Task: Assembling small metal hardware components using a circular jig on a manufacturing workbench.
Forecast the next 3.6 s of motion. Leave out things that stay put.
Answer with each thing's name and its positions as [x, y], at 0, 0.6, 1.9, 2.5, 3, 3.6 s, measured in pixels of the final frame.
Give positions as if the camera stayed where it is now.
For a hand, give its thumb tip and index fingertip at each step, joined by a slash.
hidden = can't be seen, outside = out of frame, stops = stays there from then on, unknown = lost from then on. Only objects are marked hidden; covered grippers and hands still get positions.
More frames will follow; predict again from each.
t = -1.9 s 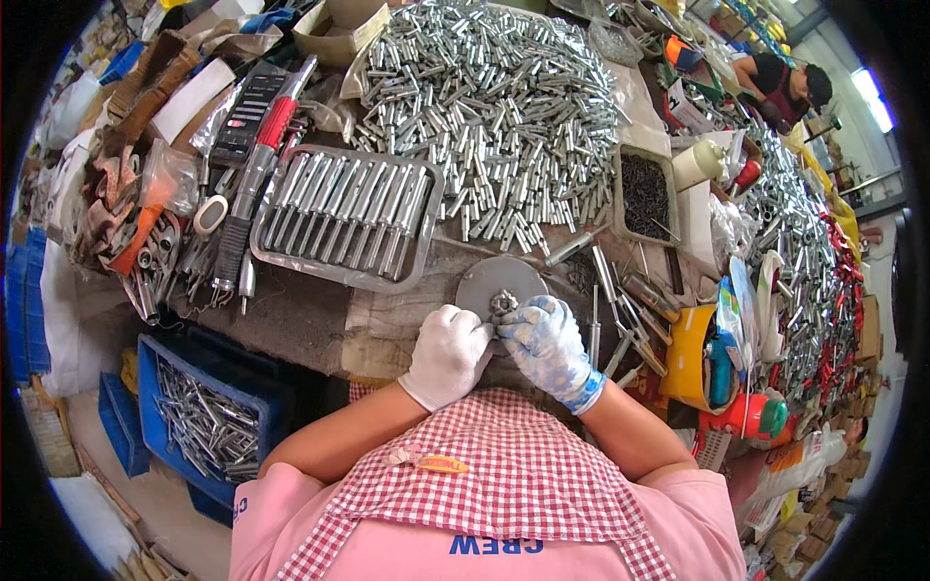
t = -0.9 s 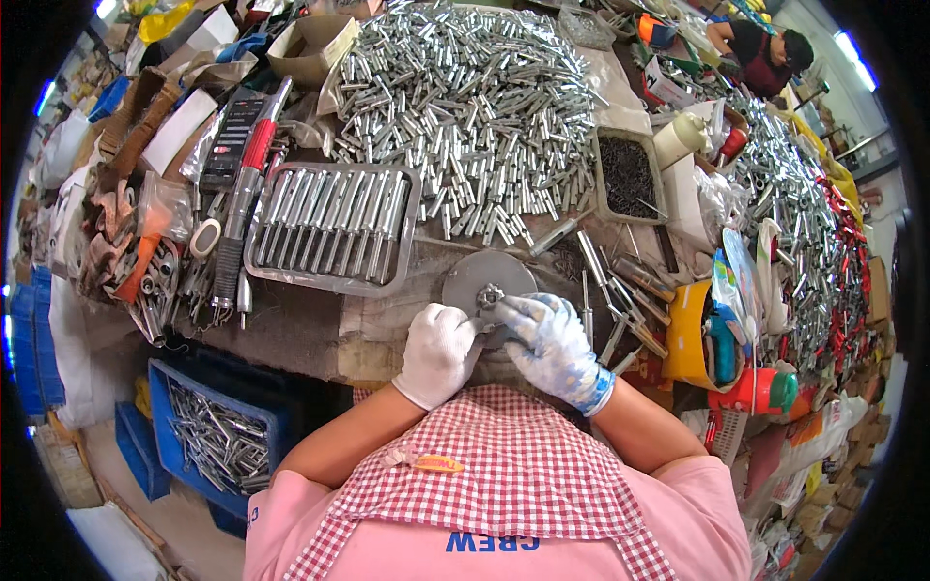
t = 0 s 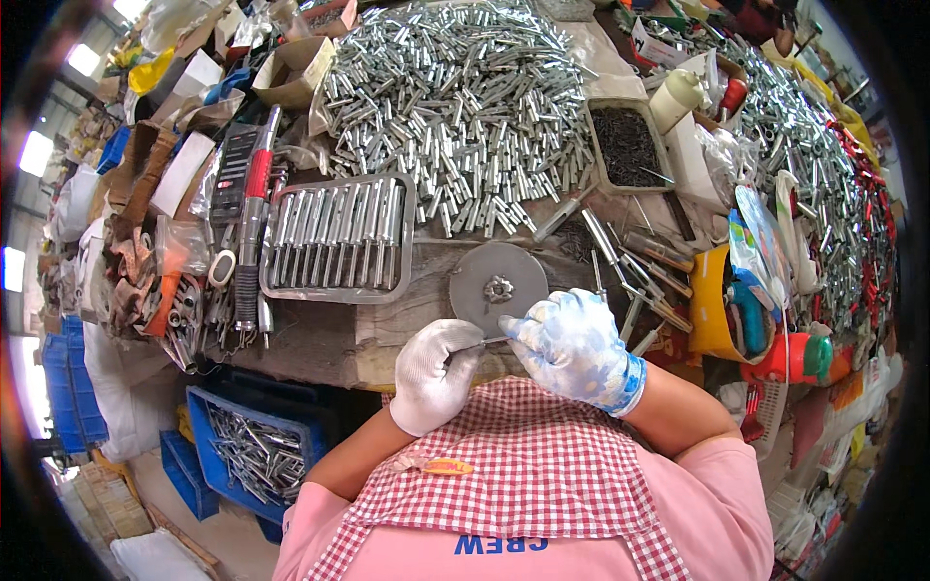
thin steel rod with sleeve: [493, 340] [494, 340] [481, 342] [454, 320] [457, 286] [417, 265]
long chrome tube handle: hidden hidden hidden [598, 232] [639, 185] [514, 342]
left hand: [472, 347]/[474, 339] [474, 345]/[473, 340] [484, 354]/[485, 332] [442, 312]/[425, 267] [457, 291]/[417, 226] [399, 250]/[371, 197]
right hand: [518, 343]/[510, 329] [526, 346]/[514, 330] [516, 347]/[509, 339] [584, 244]/[600, 233] [640, 158]/[626, 155] [526, 361]/[497, 332]

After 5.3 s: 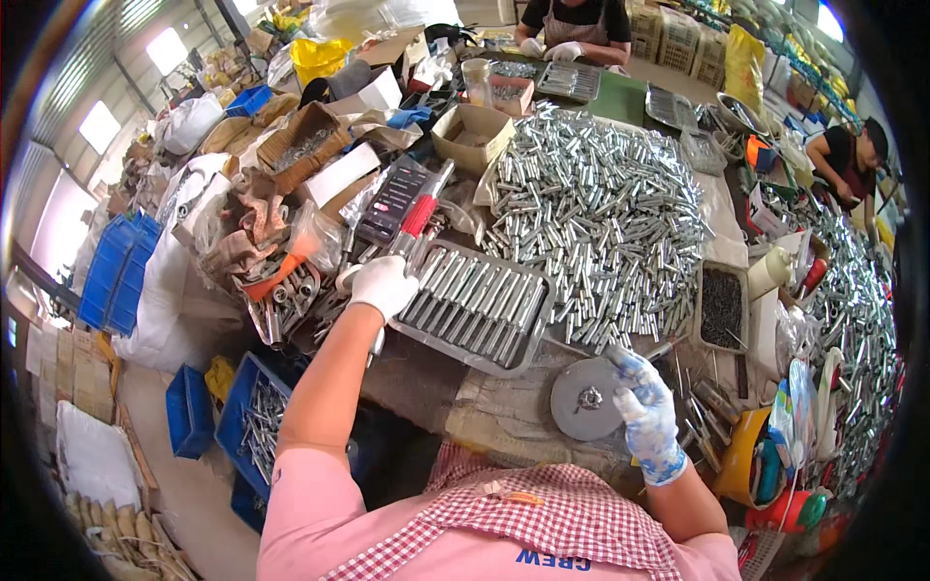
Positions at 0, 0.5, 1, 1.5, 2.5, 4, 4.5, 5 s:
thin steel rod: hidden hidden [678, 374] [680, 356] [579, 435] [599, 419] stops
short silver sleeve: hidden hidden hidden [584, 307] [555, 431] [576, 419] stops
left hand: [415, 281]/[404, 280] [399, 270]/[393, 269] [599, 345]/[587, 326] [591, 338]/[591, 331] [550, 439]/[562, 426] [569, 420]/[573, 416] stops
right hand: [611, 392]/[613, 353] [679, 415]/[681, 386] [689, 386]/[696, 384] [684, 375]/[688, 374] [593, 442]/[589, 436] [624, 419]/[626, 410] [624, 420]/[633, 392] [642, 355]/[646, 346]

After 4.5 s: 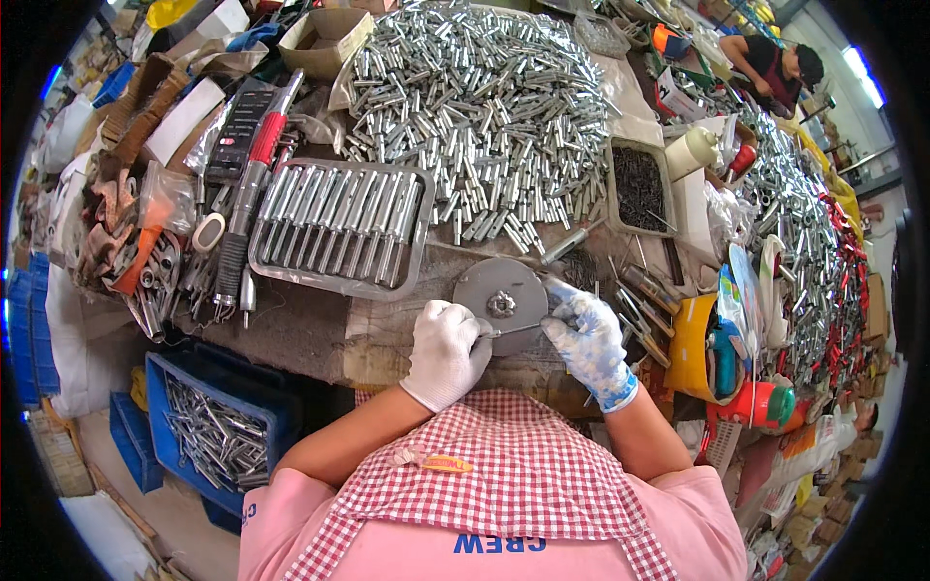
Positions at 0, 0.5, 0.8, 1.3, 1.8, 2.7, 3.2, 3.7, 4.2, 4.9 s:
thin steel rod: [517, 330] [521, 330] [520, 327] [519, 327] [520, 328] [490, 334] [488, 334] [480, 332] [484, 333] [516, 326]
right hand: [545, 325]/[548, 291] [550, 246]/[553, 236] [542, 269]/[547, 269] [551, 264]/[549, 262] [554, 267]/[552, 267] [503, 339]/[502, 326] [501, 332]/[507, 328] [494, 353]/[493, 339] [505, 353]/[495, 322] [645, 334]/[646, 323]

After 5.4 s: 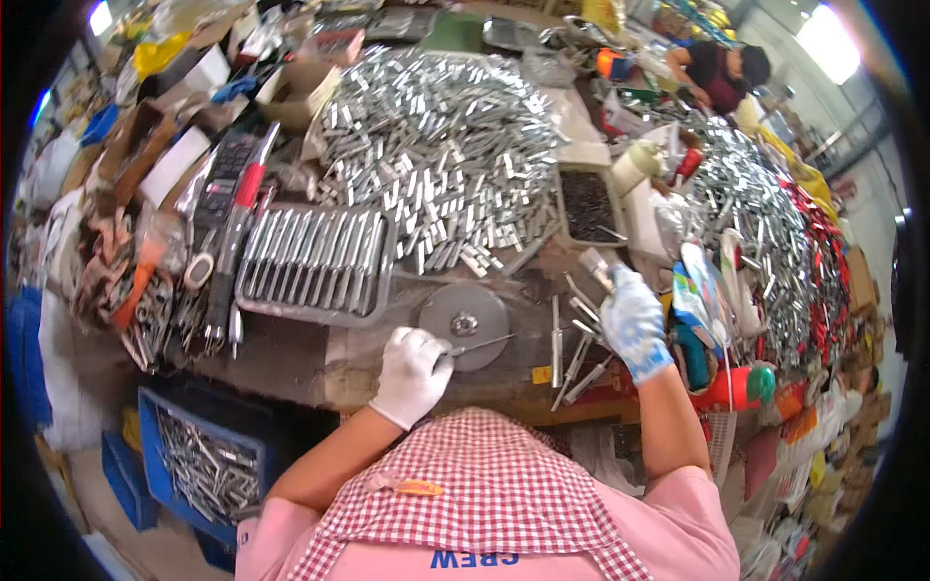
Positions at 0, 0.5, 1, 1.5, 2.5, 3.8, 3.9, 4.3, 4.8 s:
thick metal cylinder tool: [603, 275] [483, 371] [511, 363] [518, 370] [548, 359] stops
thin steel rod: [487, 343] [484, 343] [477, 345] [476, 345] [464, 371] [449, 318] [450, 318] hidden hidden
short silver sleeve: [455, 352] [450, 353] [454, 351] [451, 352] [452, 320] [431, 290] [433, 292] hidden hidden
long chrome tube handle: [586, 382] [586, 382] [586, 382] [585, 383] [584, 385] [470, 354] [467, 357] [446, 358] [415, 303]
left hand: [446, 359]/[445, 350] [443, 357]/[442, 351] [447, 358]/[445, 352] [443, 358]/[442, 350] [452, 340]/[447, 286] [437, 313]/[435, 255] [441, 316]/[436, 259] [424, 339]/[450, 293] [415, 338]/[393, 291]
right hand: [616, 291]/[616, 275] [499, 402]/[500, 356] [508, 394]/[528, 339] [523, 378]/[535, 329] [594, 389]/[585, 374] [474, 391]/[450, 348] [474, 393]/[449, 351] [465, 387]/[443, 349] [407, 330]/[395, 285]

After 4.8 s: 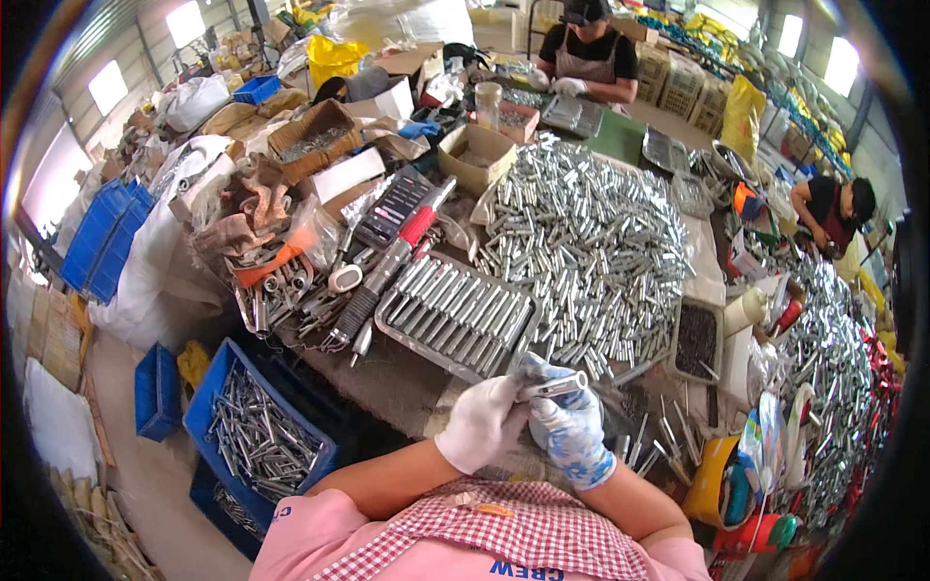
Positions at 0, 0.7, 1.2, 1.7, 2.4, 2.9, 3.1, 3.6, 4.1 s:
long chrome tube handle: [554, 386] [398, 270] hidden hidden hidden hidden hidden hidden hidden
left hand: [532, 412]/[531, 369] [407, 288]/[399, 288] [576, 443]/[582, 435] [591, 463]/[594, 471] [573, 472]/[588, 476] [568, 477]/[578, 479] [578, 434]/[579, 444] [616, 454]/[610, 447] [611, 491]/[616, 489]
right hand: [535, 404]/[535, 365] [665, 415]/[588, 355] [703, 417]/[586, 352] unknown

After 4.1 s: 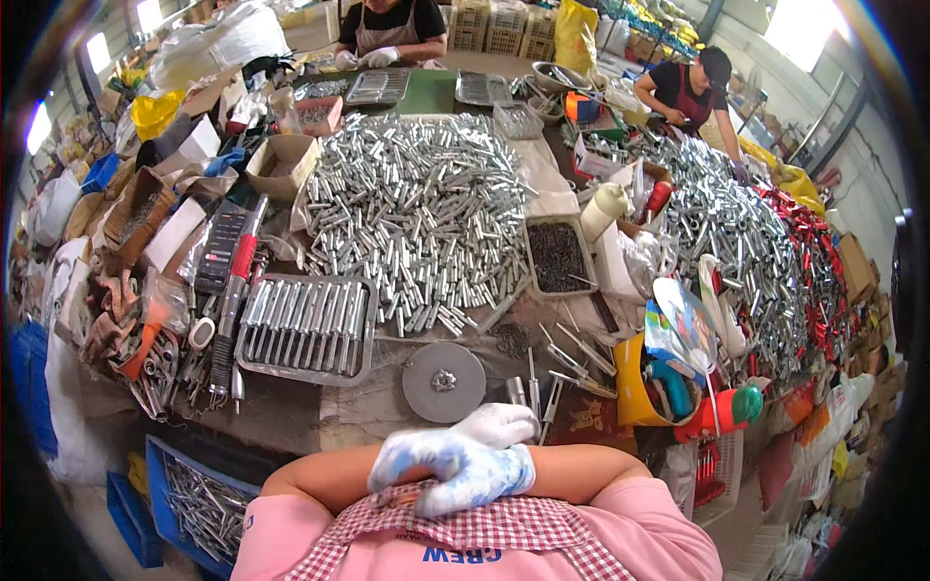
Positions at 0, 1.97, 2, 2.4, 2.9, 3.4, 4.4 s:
thin steel rod: hidden [535, 323] [532, 329] [487, 390] [458, 392] [464, 405] [467, 399]
short silver sleeve: hidden [408, 282] [409, 282] [415, 325] [432, 391] [444, 405] [432, 408]
left hand: [526, 439]/[534, 434] [414, 311]/[411, 305] [415, 311]/[410, 306] [402, 337]/[406, 325] [416, 394]/[424, 383] [429, 415]/[437, 400] [428, 415]/[428, 408]
right hand: [418, 508]/[390, 490] [555, 330]/[550, 328] [550, 337]/[543, 336] [496, 396]/[494, 388] [475, 398]/[472, 391] [479, 405]/[476, 403] [533, 311]/[543, 311]

